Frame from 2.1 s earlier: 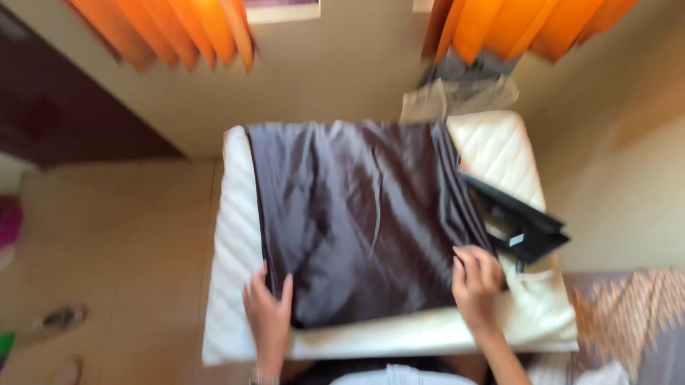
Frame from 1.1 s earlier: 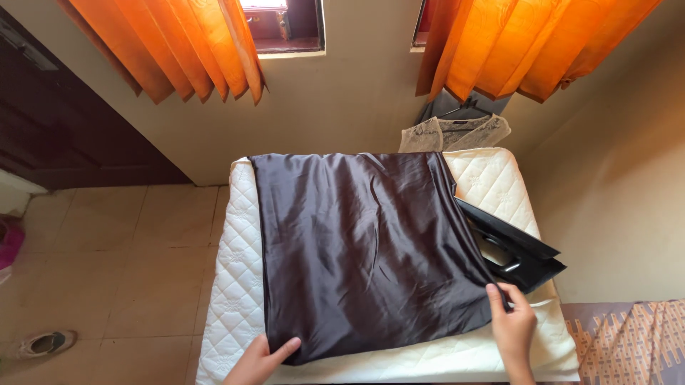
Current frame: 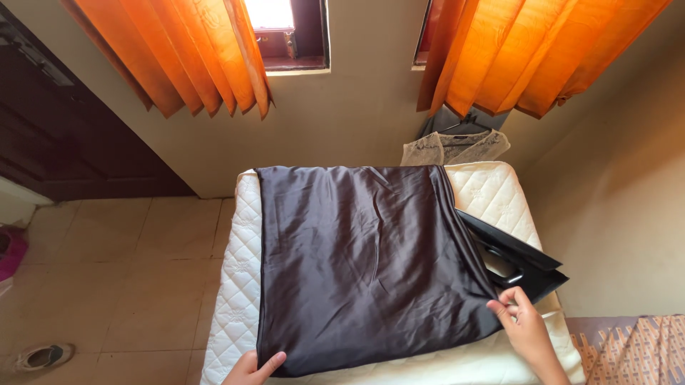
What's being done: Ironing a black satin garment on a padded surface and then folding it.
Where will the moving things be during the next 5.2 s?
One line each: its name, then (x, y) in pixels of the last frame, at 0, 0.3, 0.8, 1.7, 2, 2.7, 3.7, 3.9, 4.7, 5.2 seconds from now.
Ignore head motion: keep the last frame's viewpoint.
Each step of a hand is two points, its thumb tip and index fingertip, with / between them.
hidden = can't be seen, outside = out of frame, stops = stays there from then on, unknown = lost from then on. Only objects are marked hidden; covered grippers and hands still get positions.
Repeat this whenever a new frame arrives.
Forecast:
black satin garment: (366, 265) (367, 265) (365, 241) (354, 292) (358, 298) (357, 295) (357, 295) (357, 295) (355, 270) (353, 272)
black clothes iron: (512, 255) (512, 255) (512, 255) (512, 255) (512, 255) (512, 255) (479, 244) (410, 268) (376, 257) (375, 250)
left hand: (285, 355)/(254, 366) (279, 359)/(269, 364) (259, 296)/(257, 304) outside outside outside (383, 275)/(379, 252) (320, 237)/(325, 226) (257, 207)/(241, 216) (260, 214)/(249, 220)
right hand: (491, 303)/(503, 309) (504, 321)/(507, 307) (508, 270)/(510, 269) outside outside outside (489, 237)/(497, 229) (414, 255)/(413, 241) (380, 253)/(384, 242) (378, 244)/(380, 230)

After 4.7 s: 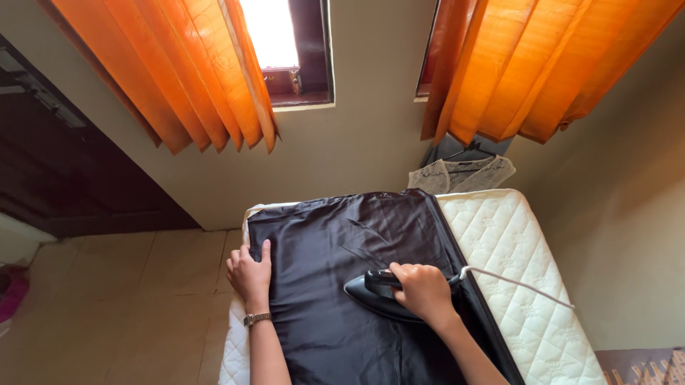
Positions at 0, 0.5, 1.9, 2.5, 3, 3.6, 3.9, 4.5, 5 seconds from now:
black clothes iron: (394, 294) (393, 287) (397, 283) (397, 282) (396, 282) (420, 223) (406, 289) (374, 297) (360, 264)
left hand: (268, 243)/(251, 251) (270, 250)/(259, 256) (270, 251)/(262, 233) (266, 261)/(252, 275) (272, 258)/(259, 251) stops
right hand: (395, 287)/(400, 276) (393, 278)/(395, 264) (390, 268)/(402, 263) (390, 268)/(402, 262) (392, 263)/(401, 260) (415, 203)/(423, 202) (414, 278)/(403, 268) (373, 293)/(370, 273) (356, 256)/(356, 243)

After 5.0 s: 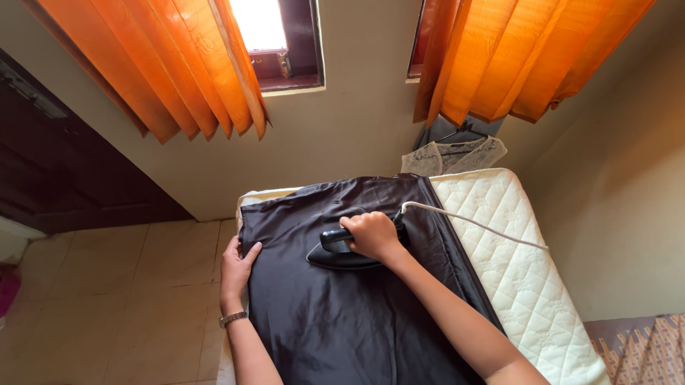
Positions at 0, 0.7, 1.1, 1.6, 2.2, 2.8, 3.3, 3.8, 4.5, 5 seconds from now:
black clothes iron: (353, 245) (354, 241) (353, 242) (351, 244) (350, 246) (350, 266) (323, 264) (332, 310) (336, 311) (405, 351)
right hand: (349, 238)/(349, 225) (350, 232)/(352, 219) (350, 230)/(354, 222) (349, 237)/(352, 225) (351, 238)/(352, 225) (349, 266)/(344, 251) (317, 260)/(312, 245) (322, 312)/(316, 298) (328, 314)/(325, 303) (411, 363)/(402, 345)

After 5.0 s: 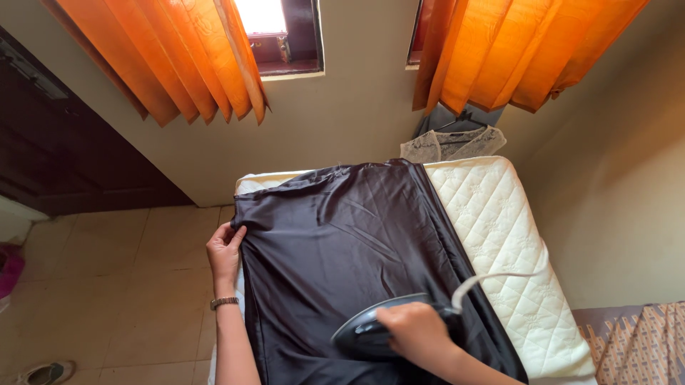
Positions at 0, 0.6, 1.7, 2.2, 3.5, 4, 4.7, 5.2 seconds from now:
black clothes iron: (391, 329) (419, 317) (479, 311) (432, 319) (443, 260) (441, 260) (437, 260) (435, 263)
right hand: (396, 341)/(388, 324) (419, 313)/(416, 300) (479, 297)/(487, 296) (434, 317)/(431, 300) (443, 240)/(448, 243) (440, 240)/(445, 242) (433, 244)/(440, 242) (432, 244)/(438, 242)

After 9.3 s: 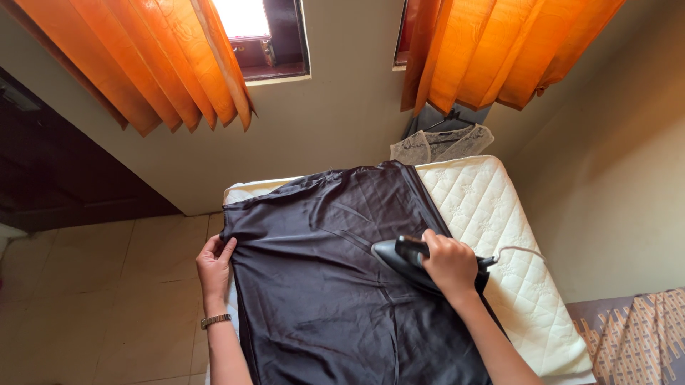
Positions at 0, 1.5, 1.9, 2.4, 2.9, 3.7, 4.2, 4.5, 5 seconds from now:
black clothes iron: (426, 264) (425, 264) (426, 269) (427, 263) (427, 266) (388, 323) (369, 242) (366, 276) (372, 320)
right hand: (425, 247)/(429, 246) (425, 245)/(430, 246) (420, 251)/(427, 251) (420, 246)/(430, 244) (422, 248)/(429, 246) (393, 329)/(385, 311) (369, 232)/(370, 225) (372, 274)/(363, 260) (373, 327)/(370, 310)

